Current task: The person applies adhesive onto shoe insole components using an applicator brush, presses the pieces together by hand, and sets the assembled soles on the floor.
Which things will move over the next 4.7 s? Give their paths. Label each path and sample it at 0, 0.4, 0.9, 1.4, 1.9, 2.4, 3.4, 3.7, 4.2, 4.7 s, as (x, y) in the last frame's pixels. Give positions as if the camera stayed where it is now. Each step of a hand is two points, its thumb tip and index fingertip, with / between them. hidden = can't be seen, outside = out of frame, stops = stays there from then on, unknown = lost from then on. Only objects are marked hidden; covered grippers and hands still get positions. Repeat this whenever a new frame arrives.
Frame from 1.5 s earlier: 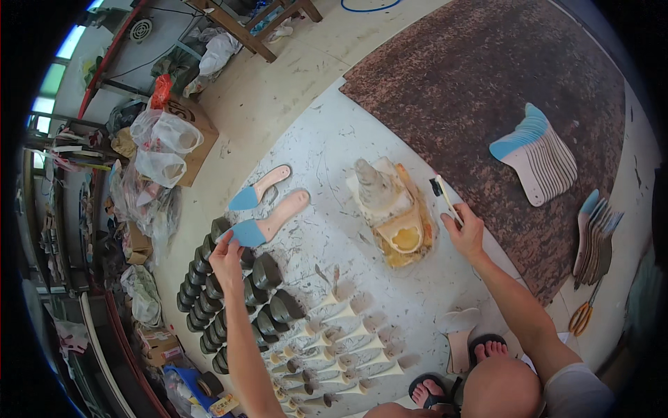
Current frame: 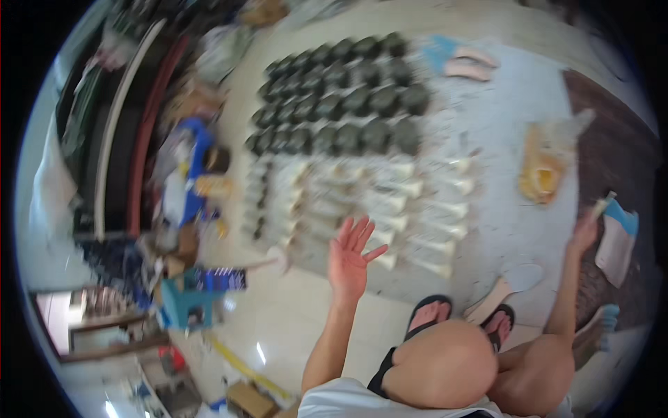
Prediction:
glue brush with black bristles: (599, 209) (580, 172) (501, 208) (561, 214) (529, 194) (531, 191) (535, 200) (543, 187) (513, 255) (499, 251)
pink insole with white toe: (502, 292) (502, 292) (502, 292) (498, 288) (504, 297) (489, 277) (462, 274) (463, 274) (462, 267) (456, 262)
left hand: (324, 233)/(345, 208) (312, 340)/(303, 341) (409, 279)/(418, 253) (487, 316)/(481, 281) (476, 314)/(491, 279) (468, 297)/(471, 274) (457, 278)/(459, 267) (460, 278)/(463, 267) (444, 268)/(446, 260) (432, 268)/(437, 257)
right hand: (580, 207)/(577, 209) (568, 183)/(560, 181) (500, 217)/(481, 208) (560, 233)/(566, 229) (534, 206)/(538, 209) (538, 204)/(534, 210) (548, 199)/(544, 207) (555, 198)/(549, 204) (527, 260)/(530, 254) (511, 259)/(519, 252)

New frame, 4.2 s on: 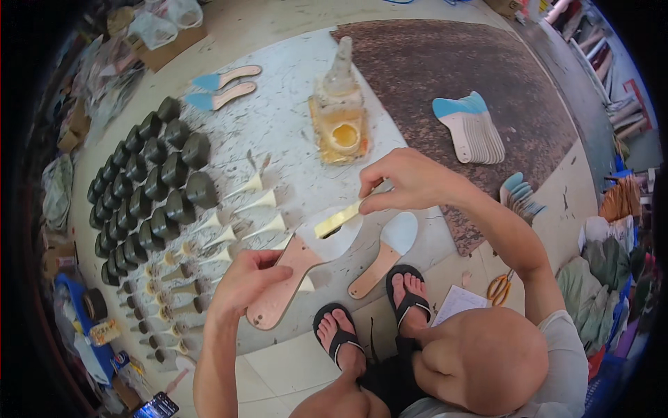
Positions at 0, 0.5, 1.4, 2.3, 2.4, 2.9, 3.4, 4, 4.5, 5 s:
glue brush with black bristles: (350, 212) (334, 219) (324, 213) (334, 170) (333, 188) (322, 197) (330, 231) (331, 253) (254, 174) (287, 195)
pink insole with white toe: (301, 259) (291, 259) (283, 238) (280, 228) (276, 226) (275, 220) (254, 210) (230, 239) (268, 254) (263, 228)
left hand: (290, 272)/(294, 262) (278, 279)/(282, 265) (279, 271)/(275, 255) (270, 264)/(273, 252) (265, 262)/(271, 251) (276, 254)/(274, 239) (259, 246)/(256, 234) (236, 253)/(238, 242) (269, 271)/(278, 249) (268, 256)/(271, 243)
right hand: (368, 206)/(371, 198) (353, 218)/(357, 205) (348, 206)/(355, 199) (357, 180)/(367, 171) (353, 200)/(362, 189) (344, 205)/(351, 199) (348, 232)/(354, 225) (351, 247)/(356, 240) (284, 185)/(286, 181) (319, 206)/(318, 199)

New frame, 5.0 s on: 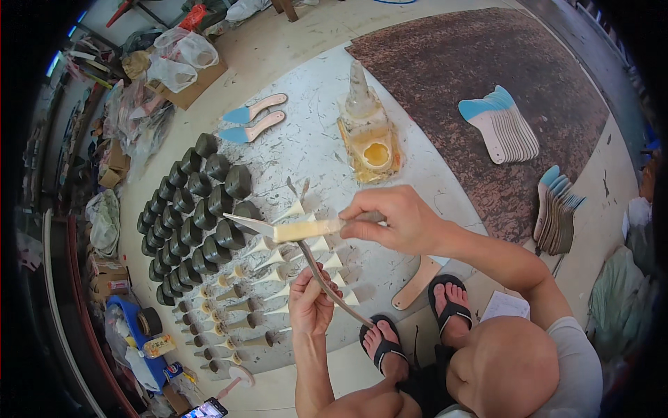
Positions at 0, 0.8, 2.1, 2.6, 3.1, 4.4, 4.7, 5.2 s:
glue brush with black bristles: (324, 227) (358, 250) (389, 162) (364, 196) (360, 252) (382, 262) (390, 248) (363, 235)
pink insole with white toe: (306, 256) (258, 260) (299, 241) (352, 276) (313, 278) (307, 274) (289, 237) (289, 236)
left hand: (314, 277)/(316, 265) (268, 269)/(268, 264) (316, 244)/(313, 240) (341, 262)/(332, 255) (301, 263)/(289, 254) (295, 256)/(282, 249) (294, 249)/(291, 243) (301, 255)/(303, 249)
right hand: (354, 235)/(352, 227) (381, 255)/(383, 243) (403, 168)/(405, 177) (385, 200)/(387, 203) (386, 247)/(386, 245) (410, 259)/(404, 251) (412, 241)/(406, 232) (386, 235)/(386, 225)

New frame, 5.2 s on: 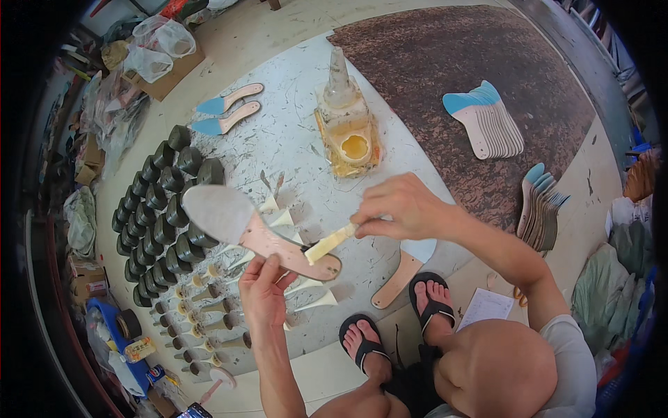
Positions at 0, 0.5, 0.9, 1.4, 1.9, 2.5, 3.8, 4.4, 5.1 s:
glue brush with black bristles: (340, 235) (371, 200) (360, 169) (326, 162) (371, 145) (365, 164) (356, 255) (363, 232) (350, 269)
pink insole with white toe: (261, 236) (257, 247) (314, 230) (341, 248) (294, 260) (274, 264) (282, 264) (266, 273) (286, 282)
left hand: (274, 256)/(277, 249) (268, 255)/(271, 243) (341, 276)/(341, 262) (351, 273)/(335, 245) (316, 265)/(310, 253) (285, 270)/(279, 261) (301, 275)/(297, 262) (280, 279)/(276, 264) (302, 295)/(300, 273)
right hand: (365, 235)/(364, 224) (349, 256)/(353, 235) (339, 215)/(342, 217) (337, 216)/(341, 219) (381, 161)/(387, 157) (379, 168)/(383, 178) (376, 261)/(380, 247) (385, 235)/(387, 230) (366, 261)/(358, 254)

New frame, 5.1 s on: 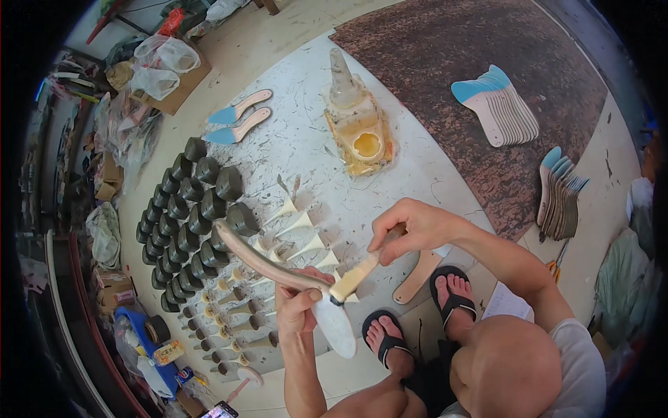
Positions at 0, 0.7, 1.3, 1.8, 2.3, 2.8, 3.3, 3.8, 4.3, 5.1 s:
glue brush with black bristles: (363, 269) (299, 182) (339, 214) (341, 229) (309, 198) (372, 259) (344, 212) (341, 210) (349, 190) (364, 179)
pink insole with white toe: (303, 283) (330, 277) (309, 267) (291, 260) (325, 280) (311, 274) (329, 298) (332, 267) (335, 242) (317, 260)
left hand: (318, 295)/(317, 274) (347, 300)/(350, 282) (319, 280)/(319, 271) (289, 278)/(283, 270) (332, 299)/(333, 288) (326, 285)/(325, 276) (281, 288)/(284, 281) (311, 277)/(320, 276) (320, 285)/(314, 266) (317, 265)/(311, 251)
right hand: (379, 260)/(371, 253) (319, 170)/(334, 187) (357, 205)/(378, 218) (371, 200)/(391, 225) (347, 187)/(342, 172) (403, 221)/(409, 228) (361, 269)/(379, 256) (365, 281)/(360, 261) (357, 257)/(364, 248) (383, 194)/(393, 191)

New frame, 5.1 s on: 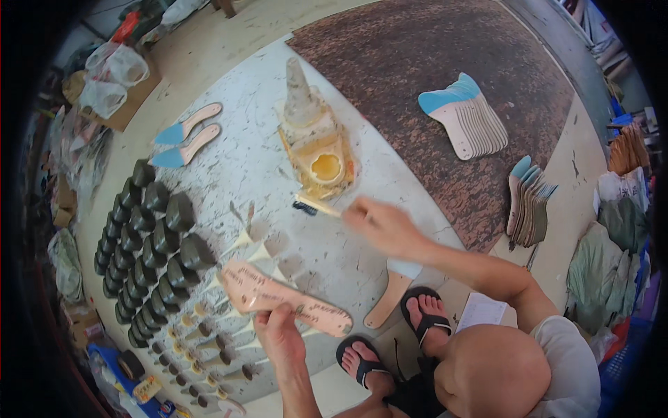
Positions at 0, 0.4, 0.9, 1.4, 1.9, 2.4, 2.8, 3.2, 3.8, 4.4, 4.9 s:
glue brush with black bristles: (326, 208) (343, 175) (342, 226) (293, 244) (304, 281) (317, 288) (344, 311) (309, 284) (346, 320) (324, 308) (305, 336)
pink insole with white toe: (282, 300) (279, 288) (286, 289) (301, 314) (282, 328) (272, 322) (269, 318) (277, 313) (244, 315) (243, 323) (234, 321)
left hand: (283, 307)/(274, 291) (291, 294)/(277, 282) (313, 306)/(304, 293) (321, 347)/(320, 333) (319, 353)/(309, 334) (304, 341)/(295, 324) (288, 334)/(275, 314) (288, 330)/(278, 307) (240, 320)/(227, 307) (231, 328)/(223, 313) (223, 329)/(218, 322)
right hand: (347, 225)/(359, 220) (359, 182)/(367, 177) (362, 200)/(364, 219) (329, 244)/(328, 227) (345, 276)/(346, 260) (353, 289)/(355, 274) (373, 308)/(373, 294) (348, 292)/(348, 276) (370, 319)/(375, 310) (355, 308)/(356, 299) (344, 331)/(329, 331)

